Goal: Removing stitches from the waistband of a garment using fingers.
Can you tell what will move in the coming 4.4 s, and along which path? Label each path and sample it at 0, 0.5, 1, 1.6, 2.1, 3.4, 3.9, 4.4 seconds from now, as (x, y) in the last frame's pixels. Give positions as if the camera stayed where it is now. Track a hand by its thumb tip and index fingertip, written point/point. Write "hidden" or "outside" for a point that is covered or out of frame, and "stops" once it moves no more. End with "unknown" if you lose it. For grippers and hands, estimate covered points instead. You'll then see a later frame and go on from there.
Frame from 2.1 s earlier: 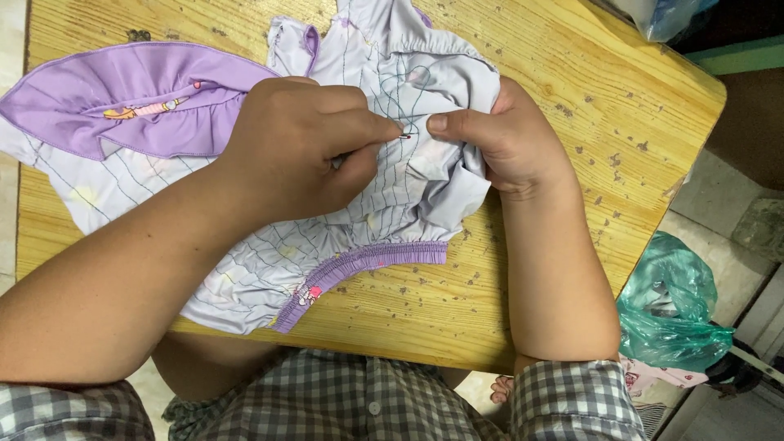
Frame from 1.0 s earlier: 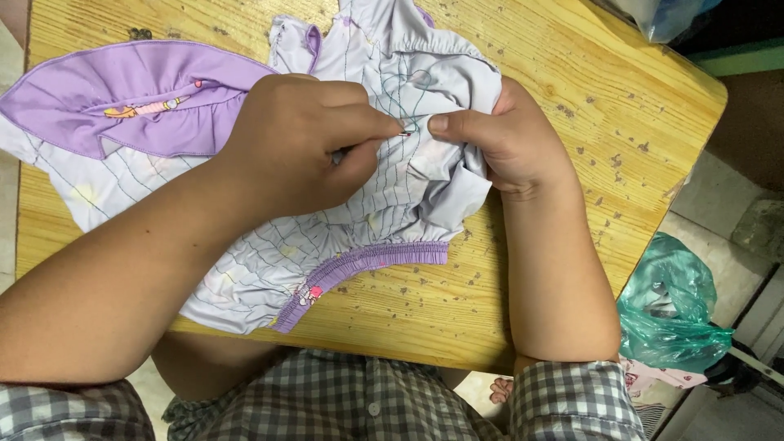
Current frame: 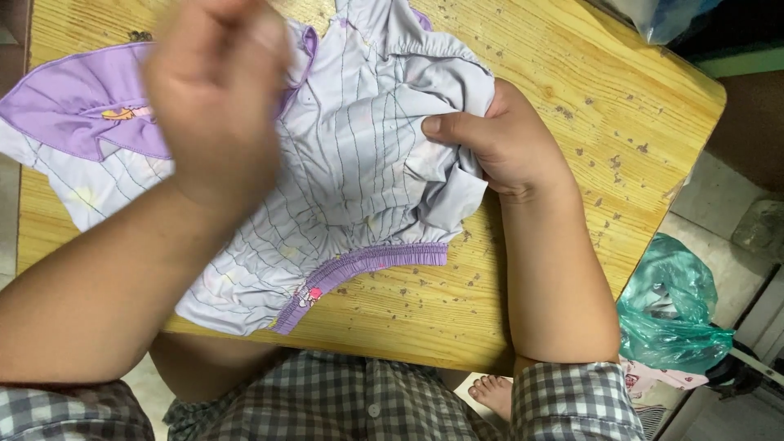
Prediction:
small white-handled seam ripper: (401, 137) (401, 139) (402, 136) (401, 138) (400, 139) (411, 132) (289, 11) outside
left hand: (267, 19)/(277, 35) (365, 134)/(393, 142) (373, 131)/(398, 134) (289, 47)/(311, 65) (360, 135)/(390, 141) (378, 128)/(403, 129) (287, 19)/outside outside
right hand: (426, 128)/(418, 87) (429, 123)/(429, 107) (428, 124)/(430, 103) (429, 122)/(425, 97) (430, 122)/(432, 114) (430, 125)/(429, 105) (424, 122)/(428, 119) (398, 168)/(413, 154)

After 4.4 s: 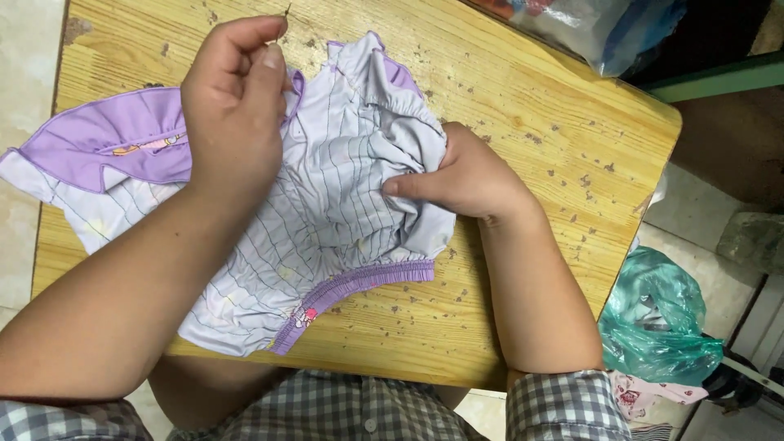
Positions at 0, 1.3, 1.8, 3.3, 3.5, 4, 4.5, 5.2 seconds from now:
small white-handled seam ripper: (279, 31) (386, 177) (384, 171) (387, 172) (386, 171) (369, 158) (290, 119) (386, 176)
left hand: (273, 51)/(282, 29) (357, 173)/(370, 185) (350, 170)/(371, 177) (351, 176)/(375, 177) (352, 173)/(374, 176) (354, 154)/(381, 149) (312, 103)/(329, 90) (350, 177)/(373, 182)
right hand: (386, 191)/(399, 179) (411, 159)/(412, 147) (410, 161)/(409, 143) (409, 156)/(411, 144) (408, 157)/(407, 140) (407, 157)/(407, 144) (402, 162)/(403, 158) (406, 162)/(406, 152)

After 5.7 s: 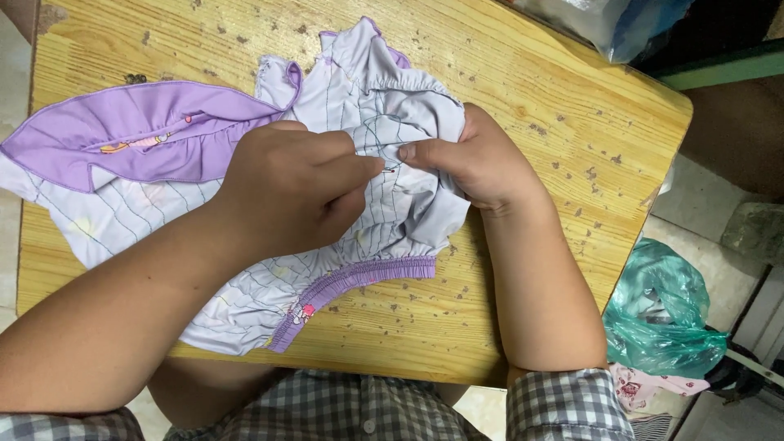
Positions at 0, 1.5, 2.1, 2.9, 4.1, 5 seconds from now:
small white-handled seam ripper: (386, 170) (386, 169) (388, 168) (390, 176) (226, 39) (390, 174)
left hand: (343, 173)/(371, 178) (349, 173)/(375, 174) (348, 171)/(377, 174) (351, 175)/(379, 174) (224, 52)/(224, 17) (362, 171)/(382, 175)
right hand: (404, 156)/(403, 142) (403, 150)/(404, 138) (404, 151)/(404, 135) (403, 149)/(407, 142) (396, 173)/(389, 142) (403, 168)/(395, 148)

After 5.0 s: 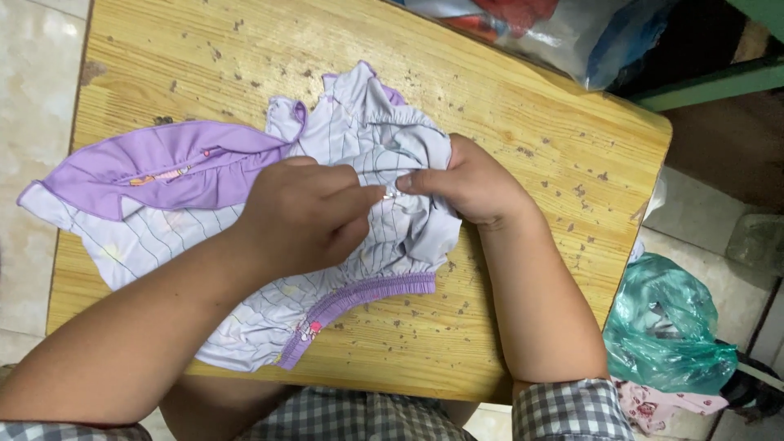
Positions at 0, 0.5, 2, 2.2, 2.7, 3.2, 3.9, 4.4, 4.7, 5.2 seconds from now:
small white-handled seam ripper: (386, 196) (381, 196) (385, 199) (382, 196) (388, 195) (218, 78) (378, 192) stops
left hand: (360, 194)/(378, 197) (352, 195)/(362, 205) (354, 203)/(377, 199) (347, 201)/(374, 198) (349, 194)/(383, 194) (218, 85)/(215, 62) (342, 199)/(368, 198) (341, 197)/(369, 198) (338, 197)/(368, 198) (347, 184)/(374, 187)
right hand: (400, 190)/(392, 173) (400, 185)/(395, 165) (398, 176)/(397, 170) (399, 177)/(401, 174) (398, 177)/(396, 173) (388, 203)/(388, 189) (399, 188)/(394, 170) stops

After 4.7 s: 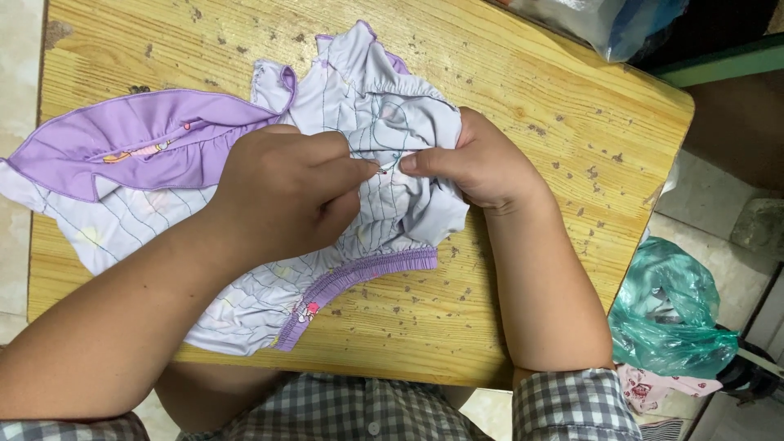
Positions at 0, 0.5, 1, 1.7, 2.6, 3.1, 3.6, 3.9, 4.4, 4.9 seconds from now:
lilac striped garment with purple ruffle: (294, 195) (293, 195) (298, 188) (300, 188) (301, 185) (298, 186) (299, 185) (298, 193) (299, 171) (290, 169)
small white-handled seam ripper: (380, 172) (384, 169) hidden hidden (276, 80) (307, 109) (330, 131) (341, 142) (338, 164) (336, 184)
left hand: (337, 178)/(370, 179) (347, 163)/(377, 167) (321, 124)/(342, 145) (346, 179)/(375, 176) (273, 84)/(283, 53) (327, 133)/(338, 148) (62, 36)/outside (343, 150)/(358, 115) (203, 165)/(236, 165) (353, 197)/(365, 184)
right hand: (402, 169)/(394, 148) (402, 168)/(400, 151) (405, 158)/(411, 146) (406, 163)/(405, 140) (403, 158)/(395, 144) (398, 165)/(401, 157) (404, 165)/(429, 170) (400, 175)/(390, 149) (401, 173)/(401, 146) (396, 170)/(392, 155)

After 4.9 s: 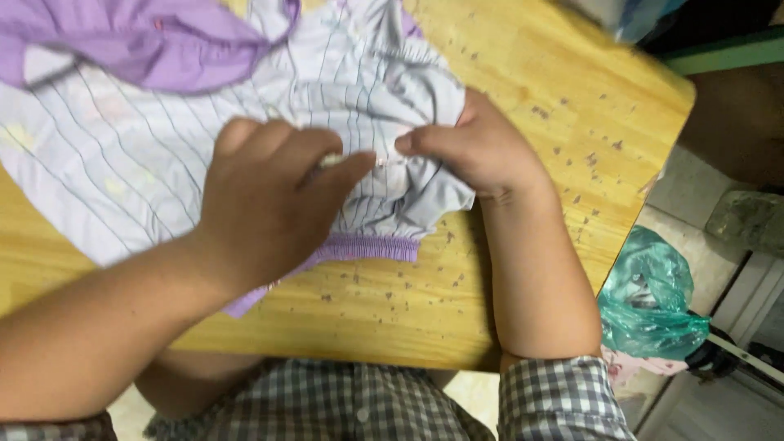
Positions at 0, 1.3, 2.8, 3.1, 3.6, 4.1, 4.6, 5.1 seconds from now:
small white-handled seam ripper: (333, 159) (330, 150) (332, 154) (329, 154) (377, 150) (380, 155) (378, 151) (377, 147)
left hand: (351, 174)/(366, 161) (314, 157)/(368, 149) (328, 162)/(369, 157) (318, 160)/(368, 154) (333, 151)/(370, 143) (324, 158)/(368, 154) (333, 148)/(361, 128) (307, 158)/(366, 144)
right hand: (399, 146)/(395, 129) (407, 140)/(403, 116) (402, 149)/(397, 107) (400, 149)/(397, 107) (400, 147)/(398, 111) (401, 143)/(399, 103) stops

